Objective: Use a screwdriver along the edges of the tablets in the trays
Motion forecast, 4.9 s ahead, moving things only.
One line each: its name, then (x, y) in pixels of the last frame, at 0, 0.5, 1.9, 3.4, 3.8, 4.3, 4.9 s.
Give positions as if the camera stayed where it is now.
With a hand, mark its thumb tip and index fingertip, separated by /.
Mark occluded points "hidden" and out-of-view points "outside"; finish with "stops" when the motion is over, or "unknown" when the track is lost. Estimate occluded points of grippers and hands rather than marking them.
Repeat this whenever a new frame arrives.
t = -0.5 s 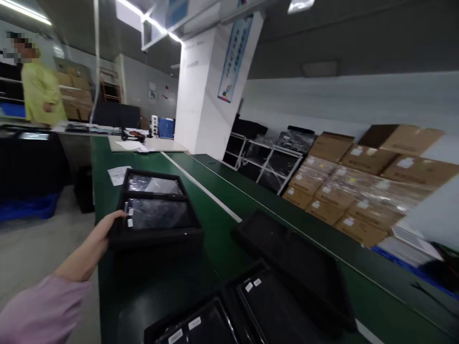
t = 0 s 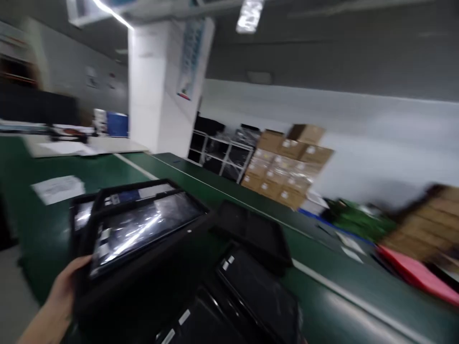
black two-slot foam tray: hidden (240, 267) (260, 299) stops
black tablet with white labels: hidden (236, 316) outside outside outside outside outside
black tablet with white labels: hidden (257, 238) (294, 286) stops

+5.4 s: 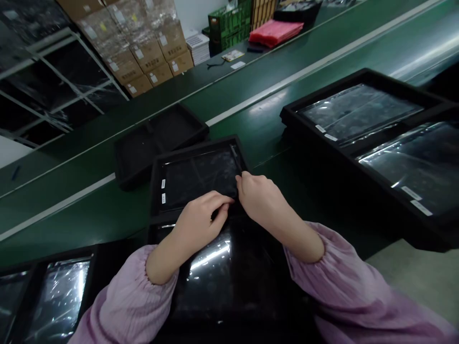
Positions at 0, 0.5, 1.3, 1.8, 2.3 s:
black tablet with white labels: (199, 178) (195, 173) (182, 198) (183, 207) (190, 211)
thin black screwdriver: (286, 197) (244, 163) hidden hidden (258, 226)
left hand: (226, 205)/(236, 204) (204, 126)/(206, 128) (203, 142)/(201, 138) (210, 154)/(208, 146) (227, 164)/(224, 154)
right hand: (241, 179)/(245, 190) (237, 159)/(234, 186) (230, 219)/(226, 236) (256, 217)/(254, 235) (230, 205)/(250, 230)

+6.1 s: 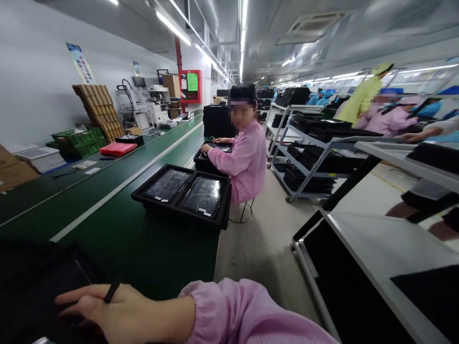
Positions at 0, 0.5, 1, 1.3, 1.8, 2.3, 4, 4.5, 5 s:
thin black screwdriver: hidden (147, 299) (191, 315) (179, 286) (167, 280) outside hidden hidden hidden

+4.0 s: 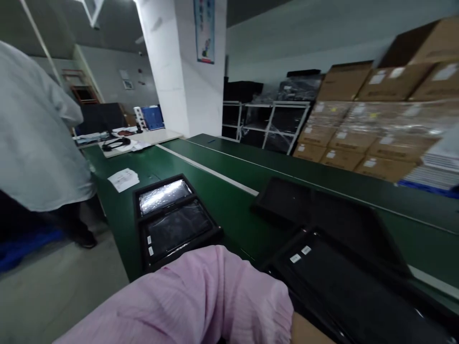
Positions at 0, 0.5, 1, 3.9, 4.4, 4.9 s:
black tablet with white labels: hidden hidden outside (313, 320) stops
black tablet with white labels: (351, 291) (351, 291) (351, 291) (315, 305) (319, 313) (316, 315)

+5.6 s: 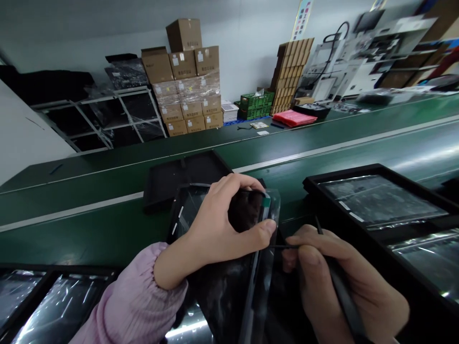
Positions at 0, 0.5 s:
black tablet with white labels: (222, 263) (224, 222)
thin black screwdriver: (339, 287) (332, 308)
left hand: (269, 222)/(262, 195) (263, 187)/(252, 173)
right hand: (290, 245)/(283, 244) (288, 283)/(284, 285)

